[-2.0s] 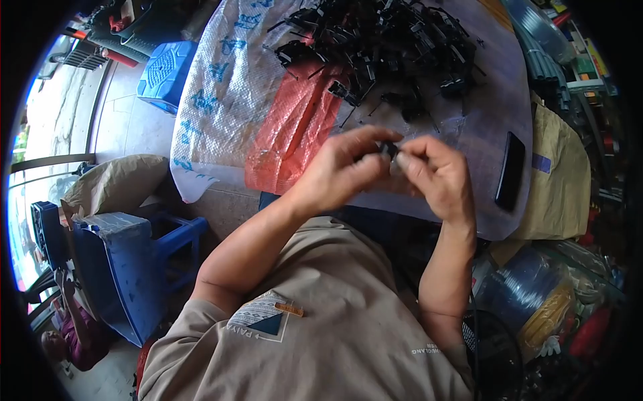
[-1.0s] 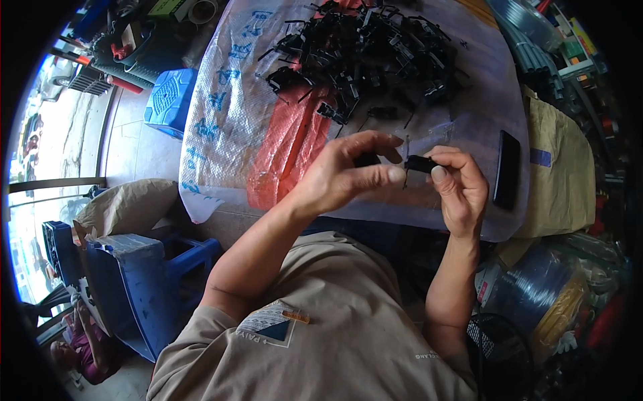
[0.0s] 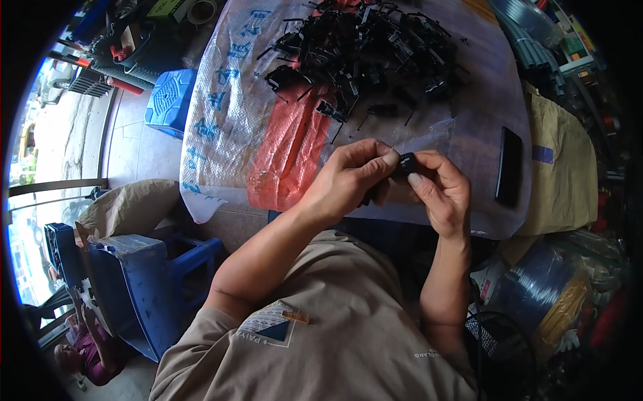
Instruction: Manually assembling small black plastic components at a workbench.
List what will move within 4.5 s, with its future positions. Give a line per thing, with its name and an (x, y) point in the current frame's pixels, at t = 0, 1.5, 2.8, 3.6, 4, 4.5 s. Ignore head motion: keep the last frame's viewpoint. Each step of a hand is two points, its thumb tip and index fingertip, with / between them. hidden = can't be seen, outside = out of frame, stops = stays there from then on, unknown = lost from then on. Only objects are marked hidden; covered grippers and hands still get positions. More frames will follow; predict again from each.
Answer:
bunch of black plastic parts: (374, 193) (368, 149) (374, 204) (269, 142) (219, 116) hidden
small black plastic component: (383, 109) (414, 151) (411, 174) (399, 170) hidden hidden
left hand: (392, 159)/(395, 166) (403, 159)/(396, 144) (392, 161)/(405, 174) (399, 185)/(401, 167) (194, 98)/(220, 72) (173, 74)/(186, 64)
right hand: (420, 171)/(416, 159) (427, 152)/(421, 141) (426, 180)/(419, 168) (409, 178)/(408, 184) (413, 104)/(421, 103) (430, 116)/(434, 114)

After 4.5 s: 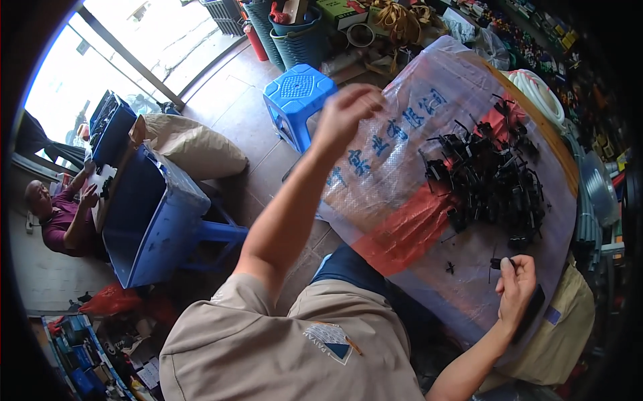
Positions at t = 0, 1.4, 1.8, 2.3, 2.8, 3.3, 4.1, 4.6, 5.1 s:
small black plastic component: (499, 264) (481, 283) (475, 287) (448, 265) (437, 235) hidden hidden hidden hidden
small black plastic component: hidden hidden hidden hidden hidden (477, 260) (483, 258) (472, 273) (455, 264)
left hand: (378, 102)/(385, 100) (469, 291)/(477, 284) (470, 287)/(473, 284) (453, 277)/(454, 262) (455, 236)/(451, 227) (467, 272)/(476, 253) (476, 260)/(481, 252) (470, 283)/(476, 269) (453, 268)/(463, 261)
right hand: (507, 259)/(509, 258) (483, 290)/(485, 283) (474, 296)/(473, 290) (455, 273)/(454, 271) (479, 239)/(476, 240) (480, 267)/(486, 254) (482, 276)/(490, 262) (475, 282)/(475, 278) (467, 279)/(476, 266)

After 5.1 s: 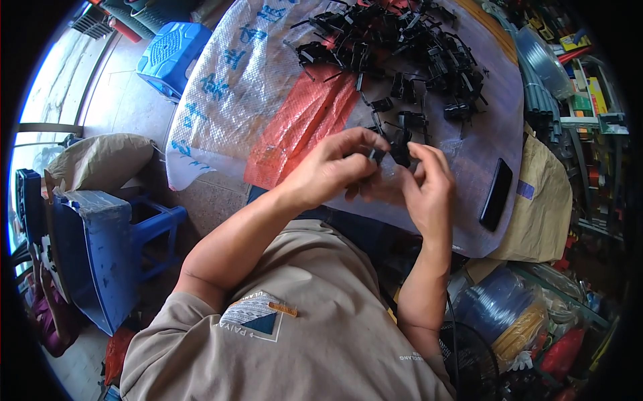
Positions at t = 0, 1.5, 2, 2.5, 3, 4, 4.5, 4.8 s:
small black plastic component: hidden hidden hidden hidden (347, 156) hidden hidden (381, 201)
small black plastic component: (401, 152) (410, 169) (412, 186) (392, 187) (372, 140) hidden hidden hidden
small black plastic component: (404, 136) (404, 136) (404, 136) (404, 136) (413, 152) (423, 169) (425, 173) (419, 180)
left hand: (373, 162)/(386, 149) (402, 176)/(405, 169) (407, 180)/(403, 184) (393, 201)/(398, 180) (367, 115)/(387, 122) (418, 178)/(428, 165) (416, 181)/(417, 174) (412, 164)/(412, 173)
right hand: (404, 170)/(410, 151) (422, 180)/(421, 165) (419, 194)/(418, 184) (404, 194)/(399, 193) (404, 150)/(411, 133) (439, 179)/(437, 164) (430, 180)/(429, 167) (430, 188)/(426, 176)

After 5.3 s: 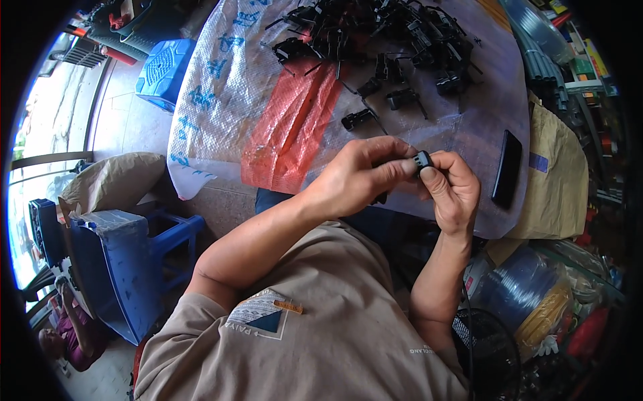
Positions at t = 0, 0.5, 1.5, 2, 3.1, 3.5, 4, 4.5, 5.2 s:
small black plastic component: (375, 190) (372, 192) (307, 137) (329, 147) (382, 188) (378, 190) (372, 192) (376, 197) (384, 190)
small black plastic component: (423, 160) (409, 153) hidden hidden hidden hidden hidden hidden hidden
small black plastic component: (357, 119) (357, 119) (355, 123) (425, 132) (417, 151) (415, 152) (415, 152) (415, 162) (405, 147)
left hand: (413, 162)/(414, 162) (400, 157)/(404, 165) (304, 96)/(318, 101) (345, 113)/(354, 105) (413, 156)/(408, 158) (409, 157)/(406, 156) (402, 150)/(414, 169) (408, 164)/(404, 174) (404, 161)/(397, 167)
right hand: (426, 169)/(424, 167) (424, 161)/(421, 146) (357, 138)/(358, 115) (430, 142)/(430, 131) (426, 156)/(420, 145) (425, 156)/(419, 145) (427, 176)/(426, 146) (424, 165)/(421, 166) (412, 155)/(411, 155)

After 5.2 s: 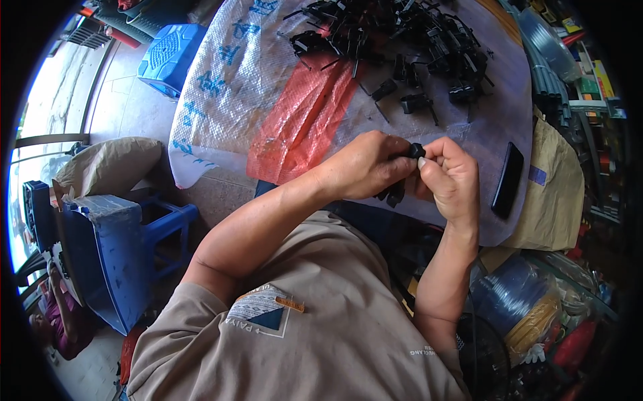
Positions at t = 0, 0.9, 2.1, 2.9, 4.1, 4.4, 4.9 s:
small black plastic component: (392, 192) (372, 140) hidden hidden hidden hidden hidden
small black plastic component: (416, 103) (416, 103) (416, 103) (416, 103) (448, 114) (433, 137) (427, 144)
small black plastic component: hidden hidden (434, 136) (427, 148) hidden hidden hidden
left hand: (414, 166)/(406, 170) (389, 91)/(404, 104) (428, 153)/(422, 118) (416, 148)/(415, 143) (391, 115)/(398, 117) (423, 155)/(433, 121) (418, 154)/(417, 143)
right hand: (422, 161)/(420, 161) (417, 108)/(412, 101) (454, 141)/(453, 126) (432, 156)/(430, 145) (455, 107)/(452, 101) (444, 126)/(437, 137) (430, 150)/(428, 140)

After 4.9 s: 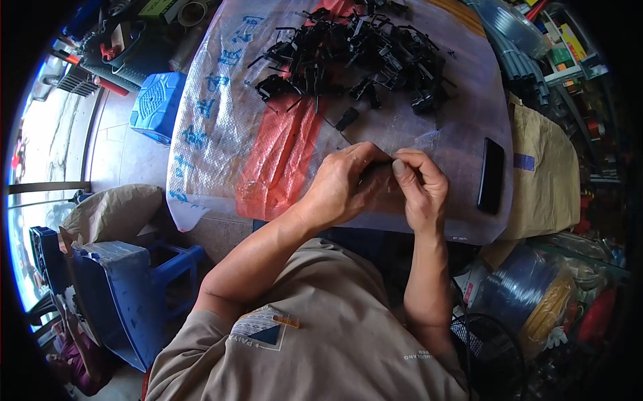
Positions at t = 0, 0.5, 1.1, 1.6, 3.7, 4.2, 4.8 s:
small black plastic component: (388, 163) (385, 168) (356, 175) (292, 152) hidden (282, 139) hidden
small black plastic component: (347, 118) (347, 118) (347, 118) (350, 126) (365, 158) hidden hidden
left hand: (385, 173)/(384, 163) (381, 171)/(381, 166) (365, 188)/(367, 162) (293, 127)/(309, 125) (360, 171)/(366, 142) (289, 99)/(293, 102) (382, 152)/(384, 131)
right hand: (398, 167)/(395, 158) (399, 175)/(391, 159) (376, 178)/(373, 179) (360, 128)/(349, 111) (370, 161)/(364, 159) (343, 103)/(344, 98) (392, 140)/(392, 119)

